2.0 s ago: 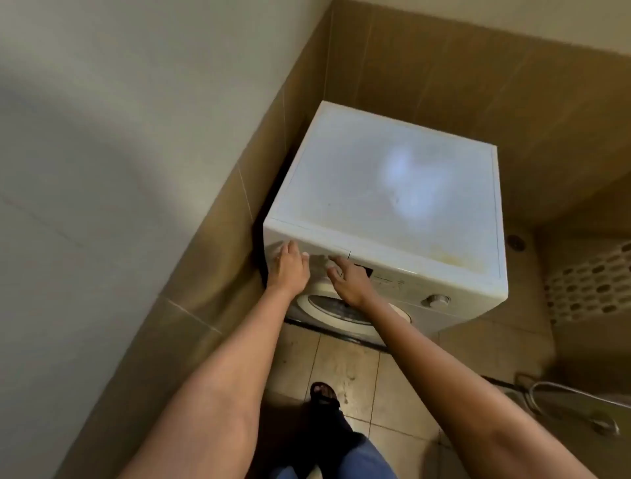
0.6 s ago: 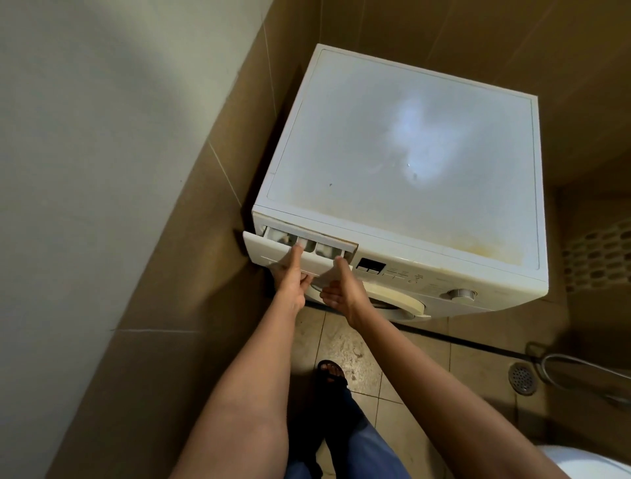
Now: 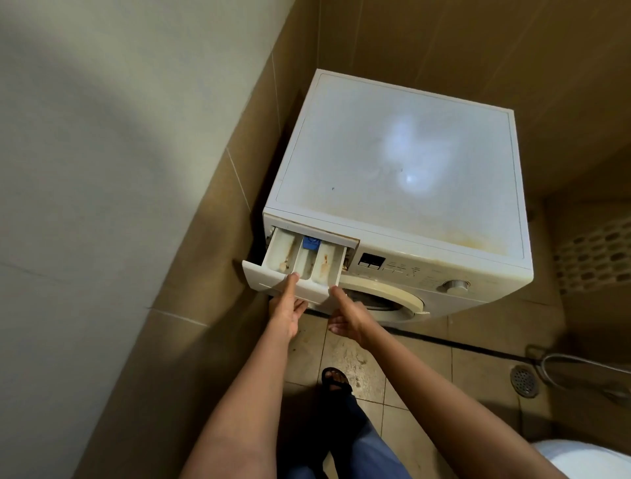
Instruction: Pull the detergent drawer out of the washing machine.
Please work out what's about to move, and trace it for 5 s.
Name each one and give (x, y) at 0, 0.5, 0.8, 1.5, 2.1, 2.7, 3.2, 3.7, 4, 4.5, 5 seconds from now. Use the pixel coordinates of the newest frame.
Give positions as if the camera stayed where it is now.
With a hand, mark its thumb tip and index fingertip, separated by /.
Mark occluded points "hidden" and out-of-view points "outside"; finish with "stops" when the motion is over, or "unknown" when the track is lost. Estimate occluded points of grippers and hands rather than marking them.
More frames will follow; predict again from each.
left hand: (300, 277)/(293, 285) (299, 289)/(287, 295) (300, 290)/(290, 297) (298, 291)/(291, 296) (294, 289)/(282, 295) (300, 292)/(295, 295) (295, 290)/(292, 296) (298, 282)/(289, 288) (298, 289)/(291, 293) stops
right hand: (331, 287)/(331, 309) (334, 298)/(341, 319) (326, 271)/(325, 280) (308, 246)/(317, 253) stops

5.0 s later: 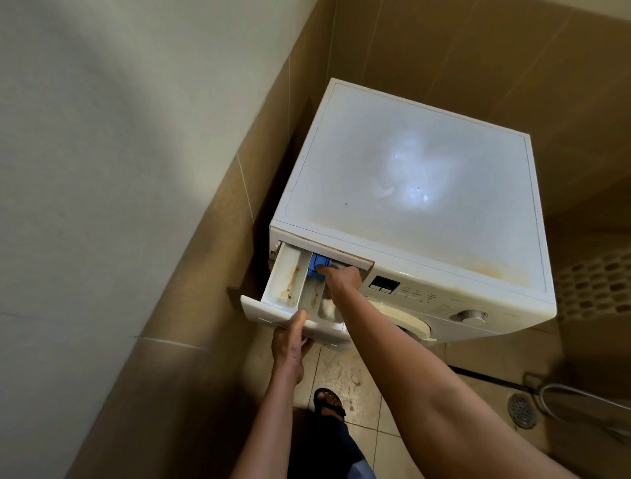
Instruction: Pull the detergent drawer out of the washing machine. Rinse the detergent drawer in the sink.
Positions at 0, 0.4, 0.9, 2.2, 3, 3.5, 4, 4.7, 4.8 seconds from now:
white detergent drawer with blue insert: (310, 290) (307, 290) (307, 307) (495, 444) hidden hidden hidden hidden hidden
left hand: (305, 314)/(295, 314) (300, 312)/(291, 309) (302, 343)/(297, 336) outside/(431, 432) unknown
right hand: (317, 266)/(329, 276) (316, 267)/(328, 276) (313, 289)/(323, 300) outside unknown

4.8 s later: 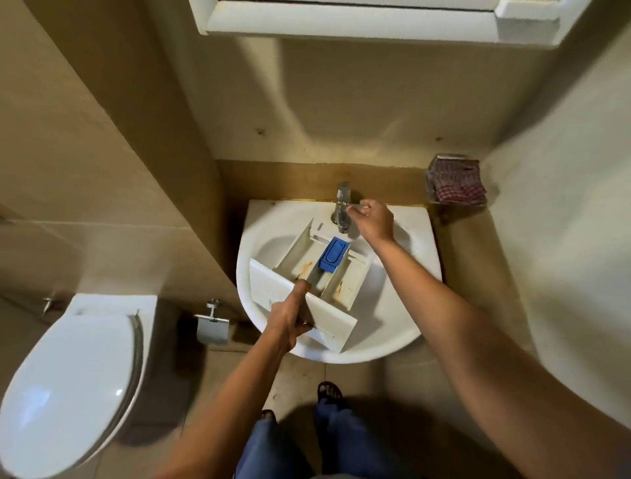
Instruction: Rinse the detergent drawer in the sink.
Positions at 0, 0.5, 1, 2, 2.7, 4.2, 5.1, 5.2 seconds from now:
white detergent drawer with blue insert: (317, 278) (322, 276) (327, 276) (332, 272) (323, 272) (311, 265) (320, 258) (319, 260)
left hand: (310, 286)/(305, 300) (313, 289)/(311, 301) (316, 291)/(314, 302) (321, 289)/(325, 292) (308, 270)/(308, 289) (318, 279)/(311, 292) (329, 287)/(328, 296) (326, 287)/(326, 296)
right hand: (348, 206)/(358, 204) (347, 196)/(345, 192) (349, 198)/(350, 186) (357, 236)/(353, 229) (355, 237)/(353, 230) (346, 246)/(350, 243) (358, 244)/(361, 243) (357, 248)/(364, 247)

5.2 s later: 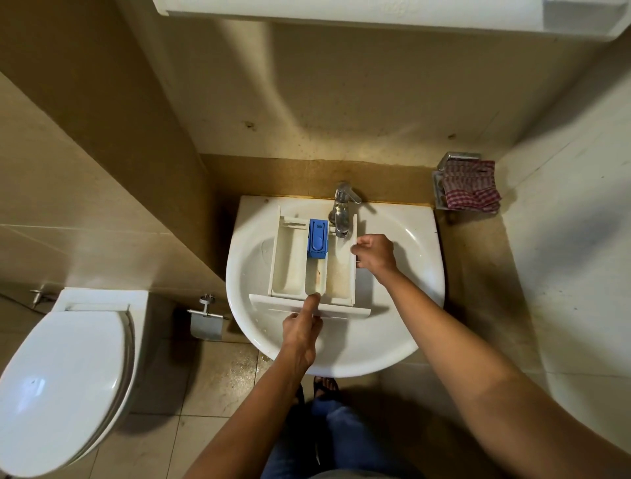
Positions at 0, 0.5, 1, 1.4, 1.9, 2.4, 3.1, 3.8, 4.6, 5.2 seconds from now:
white detergent drawer with blue insert: (314, 267) (300, 288) (291, 285) (306, 287) (323, 279) (341, 276) (338, 277) (345, 277) (339, 278) (335, 276)
left hand: (321, 299)/(320, 307) (302, 302)/(296, 315) (270, 265)/(252, 287) (283, 274)/(274, 298) (284, 265)/(291, 285) (303, 264)/(303, 284) (301, 260)/(303, 284) (306, 258)/(309, 280) (314, 259)/(302, 275) (299, 262)/(292, 277)
right hand: (356, 253)/(363, 252) (355, 268)/(360, 256) (339, 244)/(334, 240) (346, 250)/(336, 243) (353, 250)/(351, 243) (376, 245)/(375, 238) (321, 270)/(324, 270) (309, 273)/(306, 254) (318, 266)/(323, 269) (309, 265)/(315, 273)

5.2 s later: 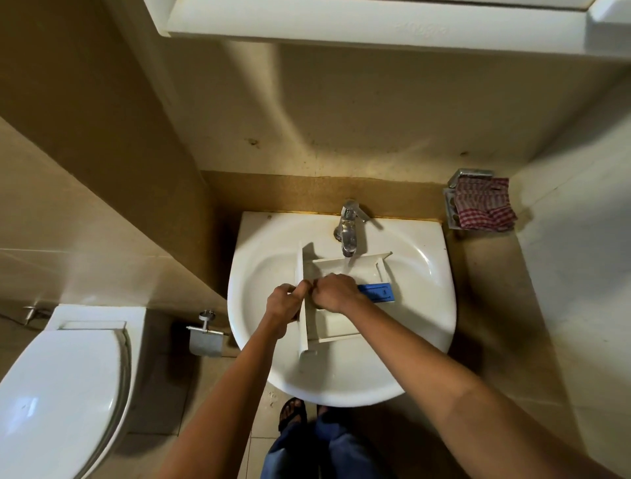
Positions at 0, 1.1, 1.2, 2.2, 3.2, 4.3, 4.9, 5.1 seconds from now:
white detergent drawer with blue insert: (344, 298) (343, 306) (342, 306) (343, 299) (350, 296) (348, 299) (353, 297) (357, 300)
left hand: (306, 283)/(299, 299) (316, 272)/(304, 297) (318, 273)/(307, 296) (305, 288)/(298, 297) (304, 285)/(306, 298) (309, 282)/(307, 294) (310, 282)/(315, 295) (311, 284)/(322, 287)
right hand: (316, 286)/(322, 293) (339, 295)/(338, 299) (341, 292)/(339, 293) (363, 255)/(357, 245) (311, 285)/(318, 275) (333, 283)/(351, 275) (309, 289)/(309, 264) (316, 307)/(315, 275)

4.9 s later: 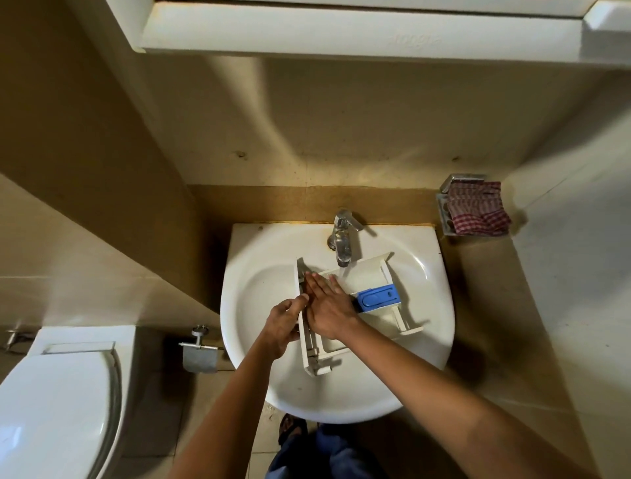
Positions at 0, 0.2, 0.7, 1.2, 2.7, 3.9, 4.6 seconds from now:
white detergent drawer with blue insert: (350, 308) (355, 311) (362, 314) (359, 314) (338, 312) (305, 315) (307, 313)
left hand: (306, 295)/(311, 307) (307, 297)/(319, 299) (317, 305)/(324, 311) (322, 306)/(315, 305) (307, 297)/(294, 298) (303, 290)/(255, 288) (288, 334)/(269, 339)
right hand: (305, 302)/(304, 276) (313, 321)/(310, 288) (322, 320)/(322, 302) (314, 317)/(313, 286) (320, 297)/(322, 268) (334, 299)/(341, 274) (343, 270)/(350, 275)

